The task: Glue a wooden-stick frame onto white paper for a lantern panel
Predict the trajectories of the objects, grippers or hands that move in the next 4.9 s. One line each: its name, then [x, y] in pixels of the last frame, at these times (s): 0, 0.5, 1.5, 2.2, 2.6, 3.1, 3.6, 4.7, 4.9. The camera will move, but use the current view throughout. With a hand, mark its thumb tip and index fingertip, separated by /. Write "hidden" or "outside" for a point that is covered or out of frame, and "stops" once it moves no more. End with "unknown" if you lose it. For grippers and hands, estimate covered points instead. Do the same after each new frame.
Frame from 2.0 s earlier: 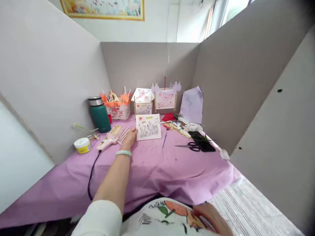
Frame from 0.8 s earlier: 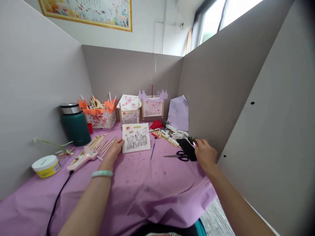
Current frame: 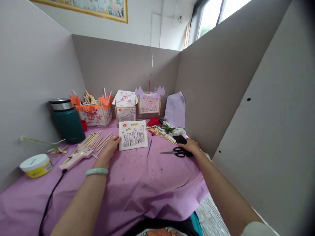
left hand: [122, 139]/[125, 135] [122, 139]/[125, 135] [122, 140]/[124, 135] [122, 139]/[124, 135] [122, 139]/[125, 135] [123, 137]/[124, 134] [123, 138]/[122, 130] [119, 131]/[118, 126] [119, 131]/[118, 126]
right hand: [179, 144]/[187, 141] [178, 144]/[187, 141] [194, 152]/[188, 147] [192, 150]/[189, 148] [192, 148]/[190, 146] [192, 148]/[190, 146] [160, 136]/[158, 135] [146, 141]/[144, 140] [156, 138]/[153, 135]

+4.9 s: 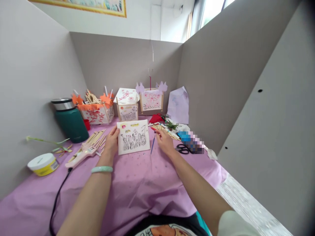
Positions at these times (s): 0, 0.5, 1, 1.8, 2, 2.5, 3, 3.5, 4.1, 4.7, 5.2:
white paper panel with black drawing and red sun: [133, 136] [133, 136] [132, 135] [133, 134] [133, 134] [134, 134] [136, 133] [139, 131] stops
left hand: [121, 129]/[120, 124] [121, 130]/[120, 125] [119, 129]/[119, 124] [120, 128]/[116, 122] [120, 128]/[117, 122] [121, 128]/[119, 123] [124, 129]/[124, 125] [128, 132]/[129, 129] [130, 139]/[131, 142] [128, 138]/[132, 135] [127, 138]/[131, 136]
right hand: [159, 135]/[156, 132] [196, 145]/[191, 143] [158, 136]/[156, 135] [151, 141]/[149, 138] [151, 141]/[149, 139] [151, 142]/[149, 140] [152, 142]/[150, 141] stops

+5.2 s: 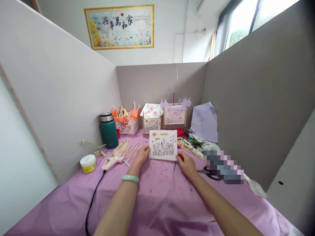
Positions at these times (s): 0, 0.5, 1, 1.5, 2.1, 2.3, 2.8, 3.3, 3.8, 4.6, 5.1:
white paper panel with black drawing and red sun: [163, 145] [164, 144] [161, 144] [152, 137] [135, 127] stops
green woven leaf ornament: [196, 142] [196, 142] [196, 142] [196, 142] [196, 142] [196, 142] [196, 142] [196, 141] [172, 139] [159, 142] [160, 145]
white paper with brown branch painting: [210, 147] [210, 147] [210, 147] [210, 147] [210, 147] [210, 147] [210, 147] [210, 147] [202, 147] [189, 147] [201, 136]
right hand: [177, 156]/[175, 155] [178, 155]/[176, 154] [179, 156]/[176, 155] [191, 147]/[189, 146] [180, 144]/[178, 144] [180, 144]/[178, 144] [204, 137]/[203, 137] [203, 141]/[202, 143] [179, 139]/[177, 140] [186, 153]/[186, 154] [193, 141]/[193, 139]

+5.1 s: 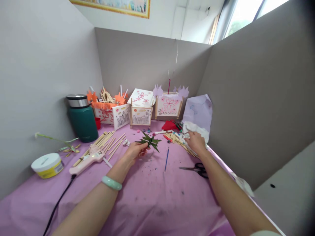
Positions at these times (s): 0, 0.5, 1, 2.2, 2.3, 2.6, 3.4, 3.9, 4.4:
green woven leaf ornament: [150, 141] [152, 140] [158, 144] [151, 146] [151, 147] [151, 151] stops
left hand: [149, 144]/[149, 146] [153, 143]/[152, 145] [155, 145]/[154, 143] [147, 145]/[146, 143] [146, 145]/[145, 141] [145, 146]/[150, 145] [149, 152]/[150, 150] [148, 153]/[149, 153] [148, 152]/[150, 150]
right hand: [185, 137]/[185, 134] [166, 139]/[162, 140] [161, 146]/[160, 150] [157, 147]/[157, 151] [157, 147]/[157, 151] [156, 150]/[156, 151] [156, 150]/[156, 149] [156, 152]/[155, 151] [155, 153]/[154, 148]

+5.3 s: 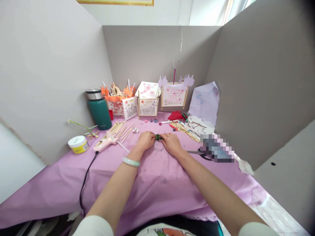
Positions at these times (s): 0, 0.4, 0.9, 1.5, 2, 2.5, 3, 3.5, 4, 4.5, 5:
green woven leaf ornament: [158, 138] [156, 136] [158, 137] [159, 135] [159, 133] [160, 134] [161, 135] [160, 133] stops
right hand: [161, 140]/[159, 136] [162, 139]/[160, 135] [161, 141]/[159, 137] [162, 140]/[159, 136] [165, 137]/[163, 133] [169, 132]/[167, 128] [171, 132]/[170, 129] [167, 131]/[168, 129] [165, 126]/[166, 127] [164, 128]/[166, 131] [163, 129]/[164, 131]

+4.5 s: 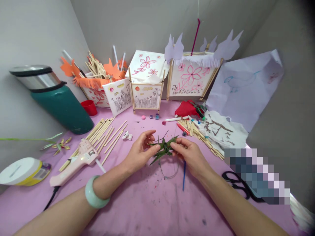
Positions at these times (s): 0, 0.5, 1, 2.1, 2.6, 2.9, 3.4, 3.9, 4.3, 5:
green woven leaf ornament: [165, 148] [163, 148] [160, 148] [169, 151] [159, 159] [158, 159] [158, 158] [159, 158] [160, 156] [162, 156]
left hand: [159, 145]/[156, 132] [166, 155]/[162, 141] [166, 156]/[164, 143] [154, 151]/[162, 140] [159, 147]/[158, 147] [160, 147]/[158, 148] [160, 147]/[158, 148] [160, 148]/[159, 148] [161, 148]/[160, 146] [162, 153]/[160, 152]
right hand: [171, 143]/[173, 146] [170, 144]/[170, 145] [168, 146]/[171, 144] [172, 144]/[173, 147] [166, 151]/[168, 155] stops

